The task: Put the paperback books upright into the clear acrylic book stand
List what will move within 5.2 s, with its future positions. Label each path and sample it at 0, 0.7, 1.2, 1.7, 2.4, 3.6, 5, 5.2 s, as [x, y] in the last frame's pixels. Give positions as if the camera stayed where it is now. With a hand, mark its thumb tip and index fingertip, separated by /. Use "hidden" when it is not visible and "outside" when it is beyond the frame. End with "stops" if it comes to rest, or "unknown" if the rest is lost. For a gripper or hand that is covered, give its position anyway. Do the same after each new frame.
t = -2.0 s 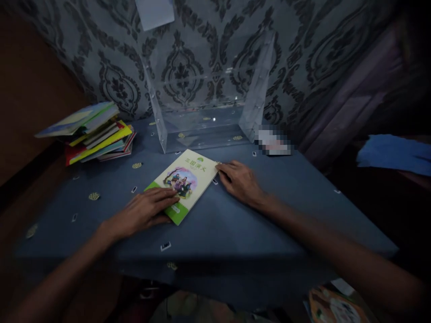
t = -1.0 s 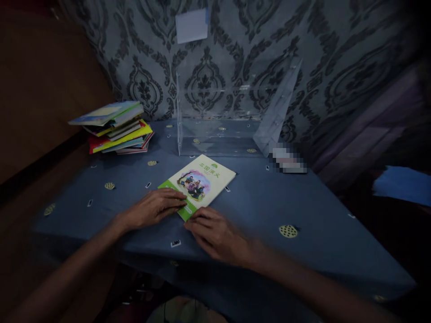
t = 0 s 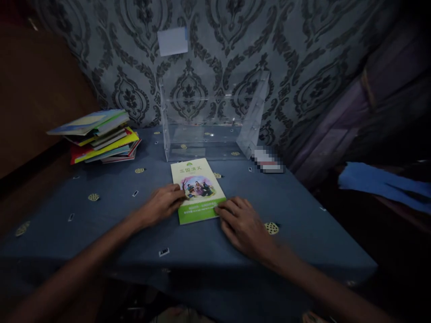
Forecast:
cream and green paperback book: [197, 188] [198, 187] [196, 188] [195, 191] [193, 194] [189, 194] [185, 192] [185, 191]
left hand: [183, 200]/[187, 202] [181, 194]/[185, 193] [179, 190]/[184, 186] [175, 187]/[184, 182] [190, 174]/[198, 170] [183, 164]/[190, 164] [215, 195]/[209, 189] [214, 194]/[208, 193]
right hand: [221, 217]/[213, 215] [196, 226]/[188, 221] [222, 203]/[213, 198] [220, 210]/[212, 211] [223, 172]/[216, 171] [125, 289]/[107, 270] [228, 177]/[219, 173] [231, 176]/[222, 170]

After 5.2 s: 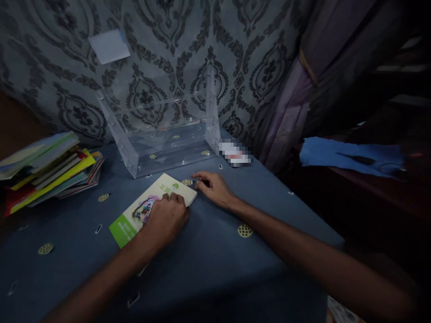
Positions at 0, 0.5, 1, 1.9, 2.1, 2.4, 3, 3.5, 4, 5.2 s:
cream and green paperback book: [152, 213] [153, 211] [157, 216] [155, 212] [155, 213] [159, 213] [154, 215] [144, 212] [147, 215] [180, 213]
left hand: [184, 207]/[179, 206] [182, 205]/[180, 207] [149, 221]/[159, 207] [144, 254]/[162, 228] [148, 254]/[161, 229] [167, 216]/[164, 208] [181, 201]/[175, 189] [166, 195]/[164, 195] [138, 199]/[139, 198] [165, 186]/[174, 177]
right hand: [198, 182]/[189, 178] [198, 180]/[188, 175] [193, 190]/[185, 188] [164, 236]/[161, 221] [167, 231]/[163, 215] [177, 192]/[177, 180] [188, 178]/[181, 173] [179, 190]/[178, 186] [172, 192]/[168, 186] [174, 181]/[166, 171]

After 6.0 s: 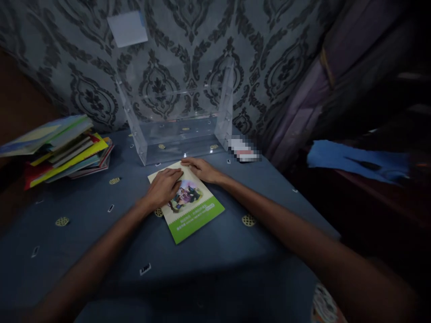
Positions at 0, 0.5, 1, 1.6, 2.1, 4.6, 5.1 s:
cream and green paperback book: [185, 197] [183, 195] [183, 198] [182, 201] [190, 189] hidden [209, 31]
left hand: [181, 183]/[185, 175] [208, 226]/[224, 224] [175, 250]/[194, 243] [161, 196]/[160, 185] [175, 173]/[178, 170] unknown
right hand: [189, 167]/[179, 163] [192, 178]/[182, 167] [212, 239]/[196, 227] [190, 190]/[188, 183] [203, 178]/[202, 174] [239, 103]/[234, 98] [222, 122]/[220, 120]

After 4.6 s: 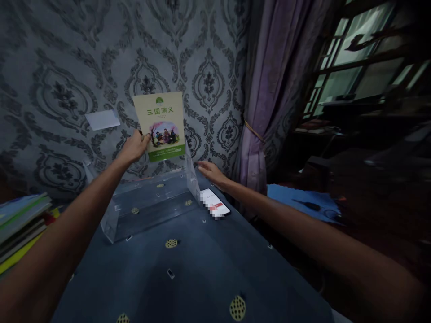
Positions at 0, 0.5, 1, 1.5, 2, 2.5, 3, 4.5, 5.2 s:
light blue paperback book: [17, 212] [17, 212] [17, 212] outside outside [125, 316] [159, 292] [162, 293] [157, 293]
right hand: [198, 167]/[193, 162] [187, 183]/[186, 179] [187, 190]/[186, 188] [173, 258]/[165, 246] [110, 264]/[108, 268] [147, 279]/[149, 248] [122, 281]/[117, 259] [171, 240]/[162, 228] outside/[118, 307]

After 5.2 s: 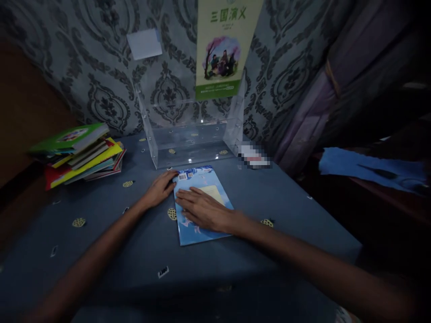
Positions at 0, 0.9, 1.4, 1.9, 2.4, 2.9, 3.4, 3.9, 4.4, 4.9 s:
light blue paperback book: [203, 203] [202, 204] [203, 203] [204, 212] [203, 248] [195, 228] [188, 219] [191, 216] stops
left hand: [176, 184]/[181, 176] [178, 182]/[180, 174] [217, 224]/[214, 203] [224, 252]/[222, 219] [192, 288]/[225, 271] [178, 263]/[210, 252] [222, 200]/[212, 192] [218, 193]/[210, 199] [214, 190]/[207, 199] [218, 196]/[209, 200]
right hand: [182, 215]/[172, 205] [209, 170]/[204, 165] [218, 182]/[212, 173] [239, 236]/[226, 217] [253, 288]/[232, 271] [224, 255]/[214, 247] [232, 188]/[224, 186] [232, 180]/[226, 175] [227, 181]/[223, 174] [226, 183]/[223, 174]

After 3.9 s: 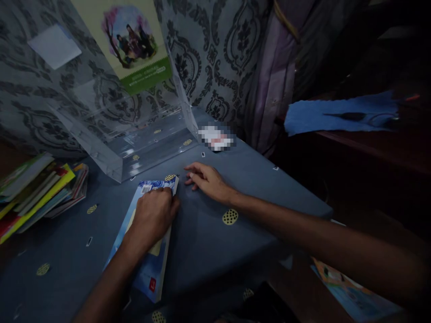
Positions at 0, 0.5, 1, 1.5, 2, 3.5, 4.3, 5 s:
light blue paperback book: [145, 231] [148, 232] [148, 233] [158, 210] [156, 207] [149, 220] [133, 275] [163, 209]
left hand: [173, 196]/[169, 202] [168, 194]/[165, 204] [172, 199]/[168, 204] [158, 204]/[161, 189] [171, 246]/[173, 219] [124, 252]/[138, 225] outside/[90, 277] [132, 191]/[131, 188]
right hand: [190, 175]/[182, 171] [184, 177]/[179, 171] [180, 182]/[177, 172] [169, 168]/[159, 160] [173, 190]/[166, 186] [178, 246]/[170, 226] [164, 268]/[163, 246] [164, 194]/[171, 187]

